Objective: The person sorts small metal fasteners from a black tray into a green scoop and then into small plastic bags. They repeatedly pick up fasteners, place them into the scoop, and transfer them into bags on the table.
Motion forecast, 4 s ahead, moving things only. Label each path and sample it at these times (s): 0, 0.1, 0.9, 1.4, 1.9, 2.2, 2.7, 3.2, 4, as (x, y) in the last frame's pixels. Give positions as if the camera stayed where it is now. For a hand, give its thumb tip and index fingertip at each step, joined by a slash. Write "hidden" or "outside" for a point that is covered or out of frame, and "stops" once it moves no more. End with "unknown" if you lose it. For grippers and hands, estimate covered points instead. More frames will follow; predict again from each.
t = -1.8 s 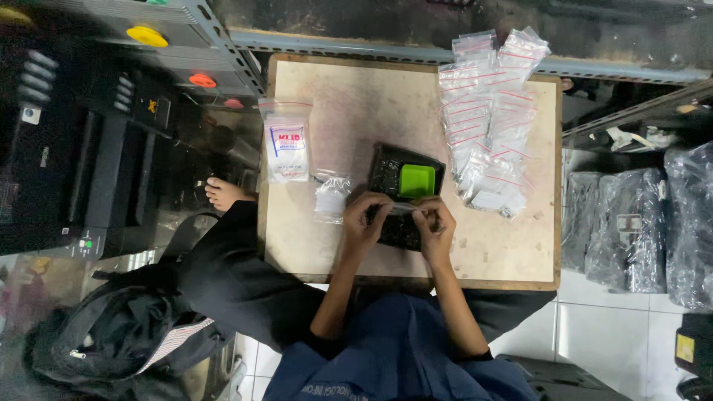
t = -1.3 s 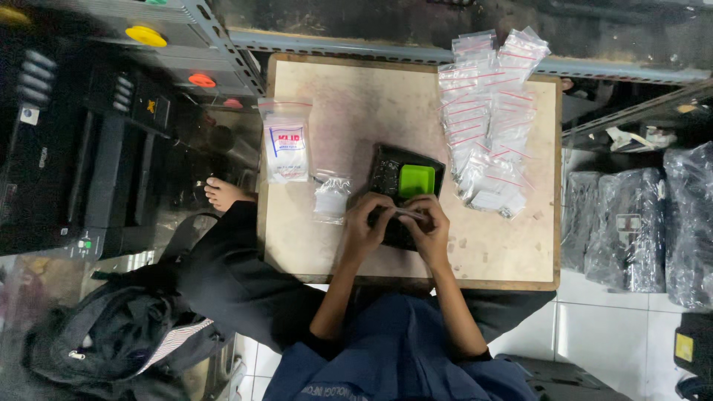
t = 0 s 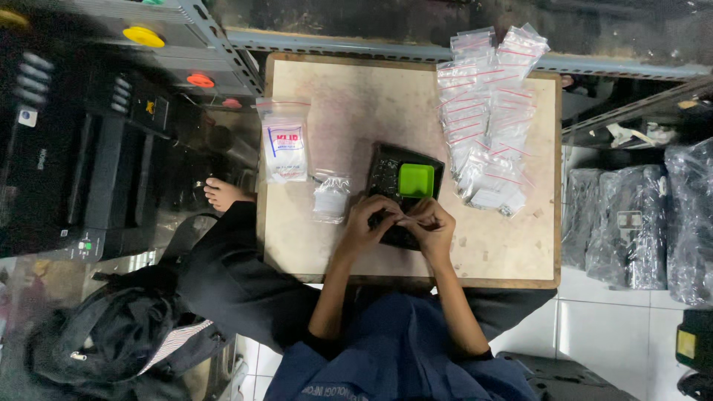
small clear zip bag: (405, 219) (406, 219) (403, 217) (449, 214) (483, 211) stops
small clear zip bag: (330, 197) (330, 197) (330, 197) (330, 197) (337, 187) (343, 189) (344, 195) (342, 192) (347, 189)
left hand: (399, 213)/(400, 213) (398, 213)/(401, 213) (395, 207)/(398, 212) (345, 186)/(343, 179) (361, 183)/(319, 169) (362, 187)/(328, 167) (368, 187)/(322, 178) (355, 187)/(322, 172) (361, 189)/(328, 171)
right hand: (396, 220)/(415, 224) (397, 220)/(413, 221) (409, 217)/(423, 223) (473, 204)/(475, 213) (504, 210)/(528, 201) (390, 220)/(387, 210) (362, 232)/(373, 217) (380, 211)/(384, 227) (383, 218)/(386, 221)

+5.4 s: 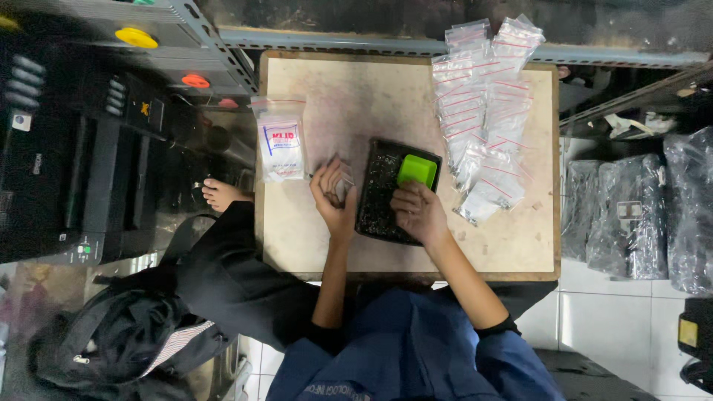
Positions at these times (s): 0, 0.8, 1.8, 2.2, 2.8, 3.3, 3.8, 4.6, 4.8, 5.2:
green square scoop: (417, 173) (417, 173) (394, 190) stops
right hand: (414, 182)/(420, 191) (386, 204)/(388, 209) (393, 195)/(395, 197) (410, 179)/(398, 178) (412, 174)/(406, 177) (414, 175)/(409, 180) (411, 176)/(405, 182) (409, 174)/(400, 181) (407, 179)/(400, 177) (408, 178)/(407, 185)

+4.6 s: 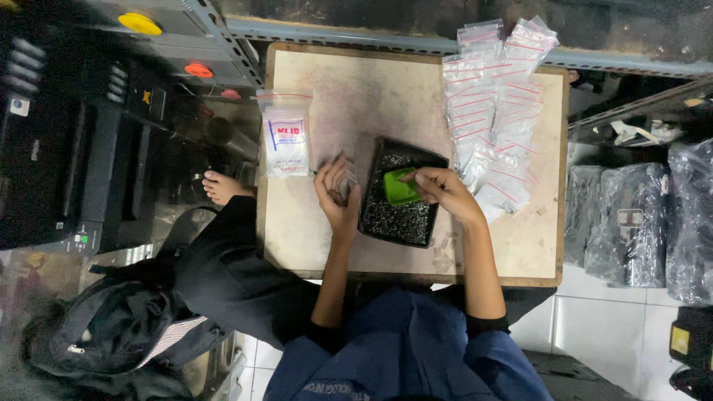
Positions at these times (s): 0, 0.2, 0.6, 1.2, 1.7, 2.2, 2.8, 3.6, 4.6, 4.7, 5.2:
right hand: (416, 175)/(407, 181) (414, 180)/(407, 177) (414, 178)/(414, 186) (418, 176)/(419, 176) (418, 175)/(415, 181) (419, 177)/(420, 184) (414, 178)/(402, 176) (413, 176)/(405, 179) (413, 177)/(406, 177) (412, 179)/(408, 177) (420, 178)/(407, 167)

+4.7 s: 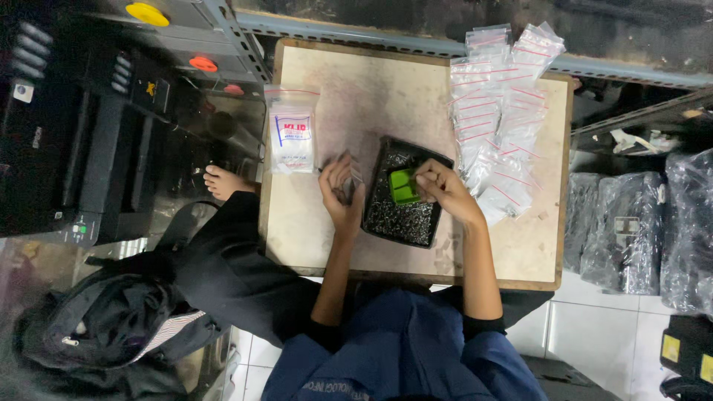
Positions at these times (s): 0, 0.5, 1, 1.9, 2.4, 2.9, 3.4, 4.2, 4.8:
right hand: (418, 179)/(413, 177) (425, 178)/(412, 167) (421, 179)/(410, 176) (420, 178)/(409, 179) (419, 178)/(408, 178) (421, 178)/(408, 178) (427, 179)/(412, 162) (424, 171)/(405, 166) (422, 174)/(407, 165)

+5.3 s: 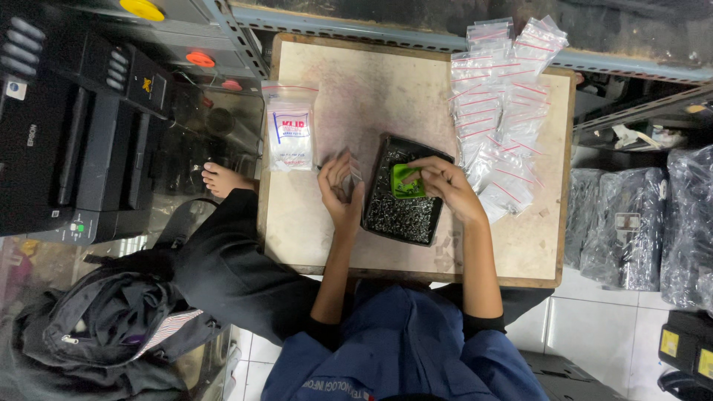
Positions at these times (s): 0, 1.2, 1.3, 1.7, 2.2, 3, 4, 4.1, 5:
right hand: (423, 173)/(408, 163) (431, 230)/(422, 205) (425, 229)/(416, 205) (427, 216)/(417, 200) (423, 174)/(419, 165) (436, 175)/(422, 166) (429, 178)/(418, 171) (428, 183)/(418, 171) (436, 174)/(421, 166)

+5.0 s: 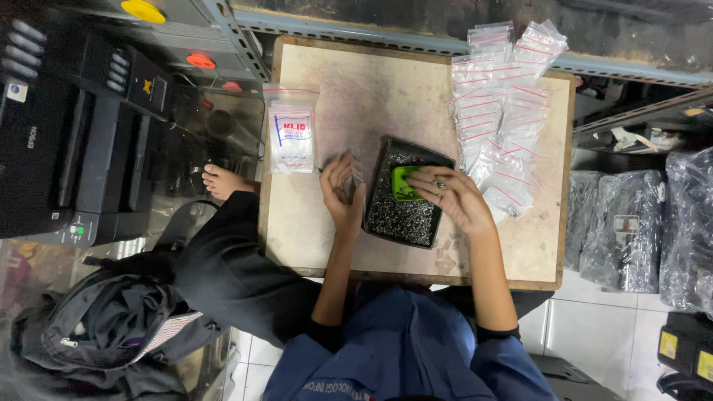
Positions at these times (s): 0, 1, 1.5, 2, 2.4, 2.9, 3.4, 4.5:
right hand: (437, 177)/(422, 169) (416, 235)/(404, 217) (406, 227)/(407, 216) (419, 209)/(410, 203) (423, 211)/(420, 200) (426, 178)/(426, 172) (430, 168)/(425, 162) (431, 177)/(426, 166)

